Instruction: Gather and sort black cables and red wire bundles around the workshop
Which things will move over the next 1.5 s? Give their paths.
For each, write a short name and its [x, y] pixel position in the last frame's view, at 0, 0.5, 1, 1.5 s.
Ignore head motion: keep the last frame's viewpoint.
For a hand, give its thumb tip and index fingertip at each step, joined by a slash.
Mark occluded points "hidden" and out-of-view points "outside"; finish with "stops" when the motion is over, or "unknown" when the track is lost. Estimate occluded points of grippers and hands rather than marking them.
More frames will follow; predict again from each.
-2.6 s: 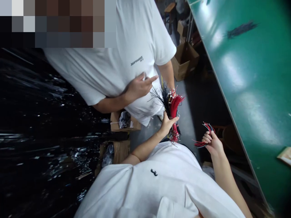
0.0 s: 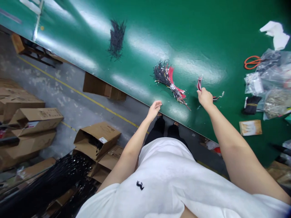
small bunch of red, black and white wires: [203, 93] [197, 94] [202, 98] [201, 100]
left hand: [160, 108]/[161, 102] [158, 103]/[162, 100] [158, 101]/[161, 99] [159, 108]/[159, 106]
right hand: [198, 91]/[200, 92] [194, 92]/[194, 93] [200, 96]/[198, 96] [202, 99]/[199, 98]

